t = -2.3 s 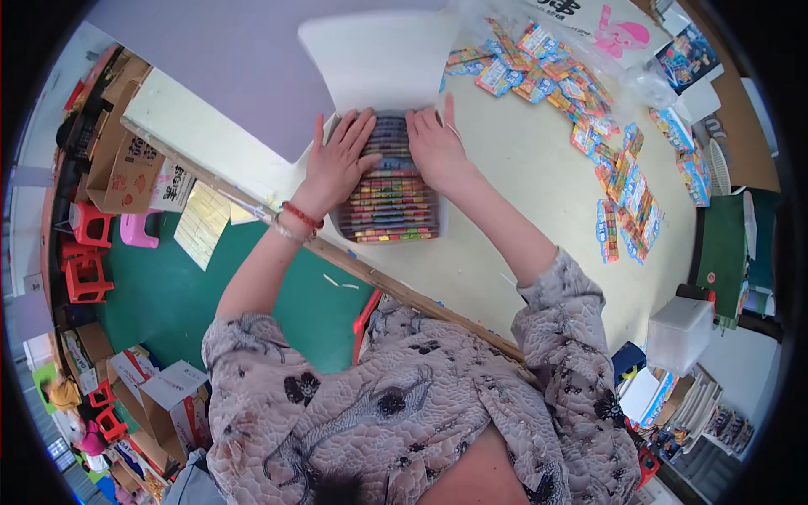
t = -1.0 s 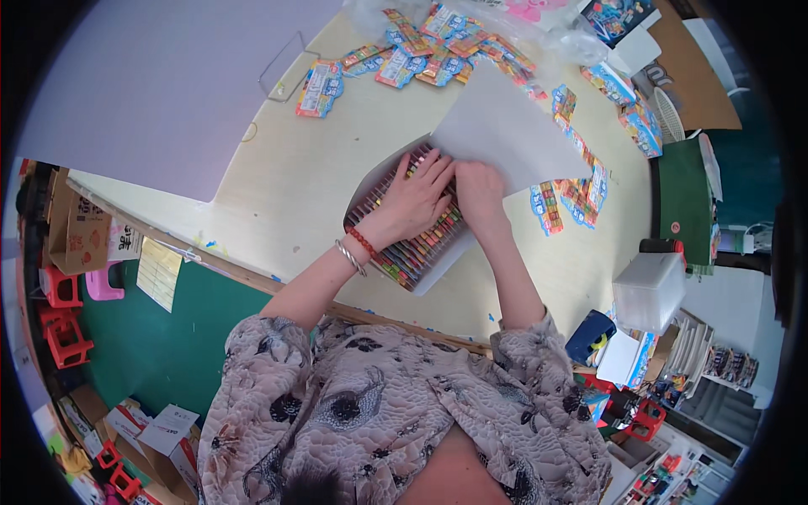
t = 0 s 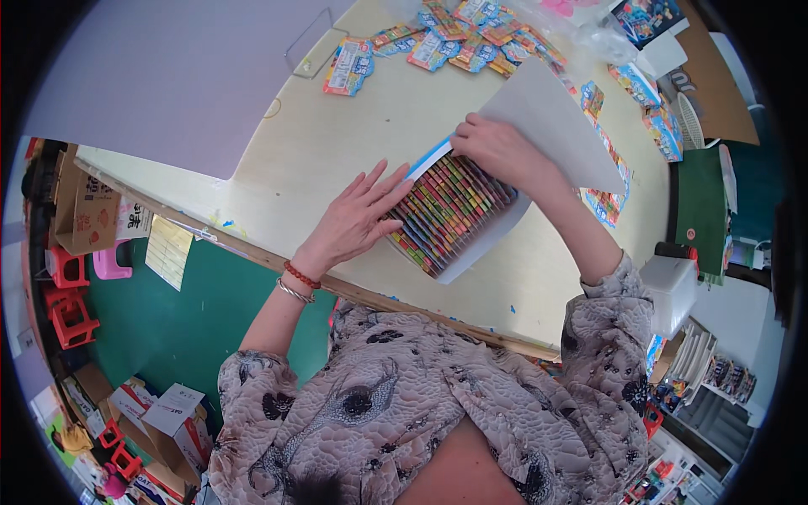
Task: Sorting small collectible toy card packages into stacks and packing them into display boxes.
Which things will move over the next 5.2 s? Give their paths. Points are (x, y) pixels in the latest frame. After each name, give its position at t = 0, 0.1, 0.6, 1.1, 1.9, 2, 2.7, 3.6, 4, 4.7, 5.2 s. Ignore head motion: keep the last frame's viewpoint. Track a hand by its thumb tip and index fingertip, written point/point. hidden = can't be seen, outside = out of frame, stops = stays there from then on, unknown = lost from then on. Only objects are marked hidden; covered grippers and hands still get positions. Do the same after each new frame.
filled blue display box: (452, 208) (452, 209) (453, 202) (459, 188) (454, 188) (452, 188) (464, 168) (484, 170) (484, 177) (481, 177) (479, 172)
left hand: (396, 218)/(412, 181) (398, 223)/(413, 184) (397, 224)/(408, 188) (420, 194)/(429, 161) (456, 256)/(464, 234) (454, 259)/(463, 236) (443, 125)/(428, 89) (430, 202)/(443, 146) (426, 210)/(438, 178) (441, 233)/(474, 216) (442, 236)/(469, 229)
right hand: (464, 151)/(461, 143) (455, 153)/(450, 143) (464, 126)/(466, 119) (507, 221)/(507, 214) (504, 212)/(542, 187) (497, 216)/(537, 195) (513, 137)/(518, 134) (494, 229)/(521, 182) (498, 234)/(511, 200) (486, 245)/(488, 231) (467, 246)/(477, 234)

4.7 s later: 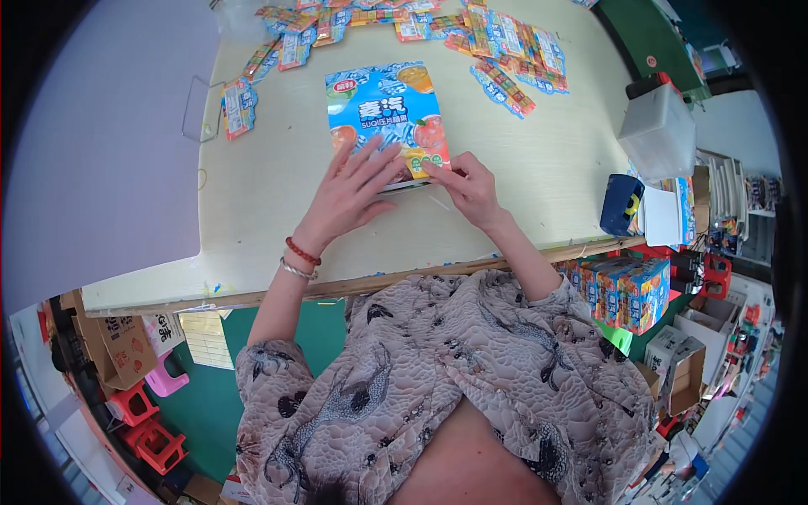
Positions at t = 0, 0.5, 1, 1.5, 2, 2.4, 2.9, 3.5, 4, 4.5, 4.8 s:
filled blue display box: (385, 124) (396, 112) (425, 116) (428, 122) (420, 122) (415, 122) (414, 116) (431, 113) (423, 138) (591, 290) (547, 366)
strip of clear tape: hidden hidden (631, 221) (610, 243) (542, 228) (429, 170) (427, 182) hidden hidden hidden hidden
left hand: (383, 195)/(396, 161) (388, 196)/(404, 176) (414, 187)/(428, 171) (414, 184)/(426, 168) (410, 187)/(422, 170) (416, 190)/(426, 166) (409, 194)/(427, 171) (429, 192)/(429, 176) (369, 168)/(338, 135) (509, 307)/(548, 266) (482, 262)/(506, 250)
right hand: (437, 181)/(423, 166) (420, 192)/(418, 175) (638, 224)/(639, 233) (618, 241)/(612, 241) (558, 212)/(554, 217) (437, 175)/(433, 180) (436, 189)/(431, 189) (474, 196)/(463, 193) (429, 123)/(423, 125) (593, 326)/(599, 290) (550, 384)/(551, 376)

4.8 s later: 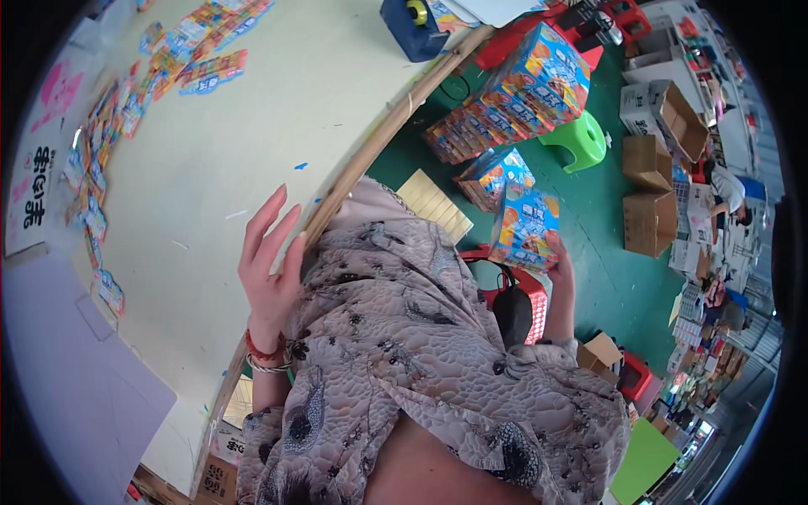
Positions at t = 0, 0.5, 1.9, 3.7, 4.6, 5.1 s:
filled blue display box: (528, 227) (521, 180) (501, 160) stops
empty display box with white interior: hidden hidden outside (193, 173) (206, 179) (215, 188)
left hand: (298, 235)/(298, 207) (323, 234)/(328, 204) (266, 241)/(239, 210) (178, 183)/(151, 202) (204, 199)/(190, 206) (229, 215)/(226, 221)
right hand: (549, 237)/(546, 227) (524, 196)/(523, 193) (518, 4)/outside (190, 155)/(171, 123) (193, 142)/(169, 160) (208, 167)/(187, 165)

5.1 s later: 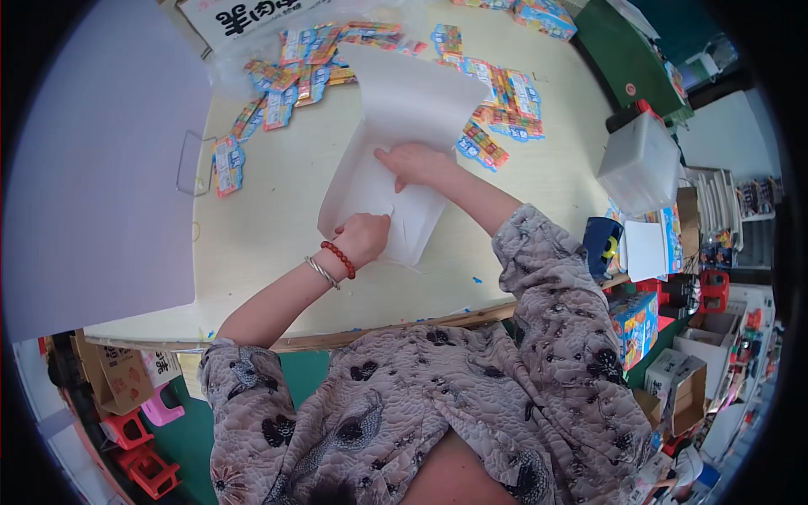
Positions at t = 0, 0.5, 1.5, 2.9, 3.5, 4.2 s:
empty display box with white interior: (385, 202) (332, 186) (340, 189) stops
clear plastic tray: hidden hidden (656, 157) (655, 161) (507, 200) (341, 194)
left hand: (383, 235)/(374, 234) (369, 249)/(348, 232) (374, 200)/(380, 188) (404, 218)/(407, 211) (392, 212)/(301, 157) (384, 231)/(361, 211)
right hand: (400, 187)/(388, 167) (560, 164)/(563, 155) (657, 192)/(655, 189) (673, 164)/(675, 161) (573, 190)/(580, 194) (361, 166)/(344, 152)

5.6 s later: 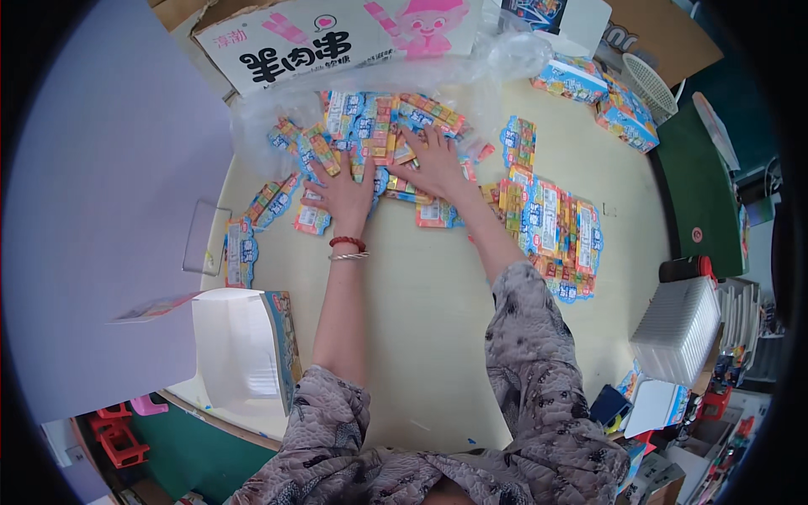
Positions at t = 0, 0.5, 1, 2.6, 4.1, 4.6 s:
heap of colorful card packages: (379, 170) (410, 263) (432, 304) (359, 332) stops
stack of colorful card packages: hidden hidden hidden (408, 351) (387, 416) (367, 427)
colorful card package: hidden hidden hidden hidden (424, 343) (368, 420)
colorful card package: hidden hidden (575, 236) (534, 323) stops
left hand: (374, 161)/(342, 151) (422, 298)/(387, 276) (394, 342)/(354, 307) (409, 375)/(394, 337) (366, 431)/(364, 411) (366, 429)/(336, 398)
right hand: (398, 165)/(411, 125) (434, 300)/(437, 256) (549, 254)/(566, 230) (445, 336)/(449, 321) (443, 336)/(462, 326) (375, 401)/(359, 394)

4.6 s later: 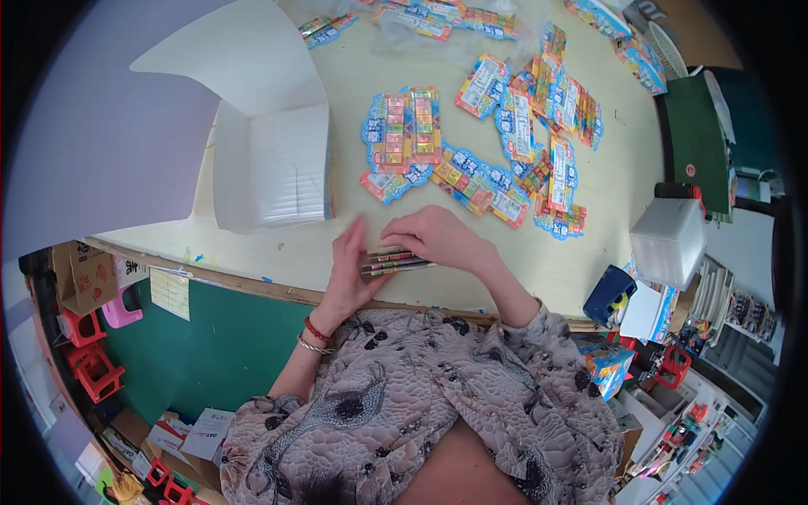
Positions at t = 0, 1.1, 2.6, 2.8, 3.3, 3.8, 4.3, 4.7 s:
stack of colorful card packages: (395, 261) (411, 241) (416, 257) (414, 259) (418, 255) (423, 242) (420, 258) (416, 252)
colorful card package: (465, 177) (465, 177) (442, 186) (442, 182) (438, 189) (438, 193) hidden hidden
colorful card package: hidden hidden hidden hidden hidden (490, 189) (464, 196) (468, 170)
left hand: (390, 268)/(365, 223) (399, 272)/(367, 203) (402, 278)/(390, 233) (401, 279)/(390, 233) (402, 273)/(392, 225) (406, 273)/(386, 192) (404, 284)/(385, 206) (406, 286)/(384, 232)
right hand: (408, 228)/(391, 219) (461, 225)/(449, 209) (455, 201)/(478, 172) (449, 214)/(468, 183) (450, 201)/(460, 172) (449, 206)/(458, 178) (471, 219)/(459, 187) (480, 196)/(482, 162)

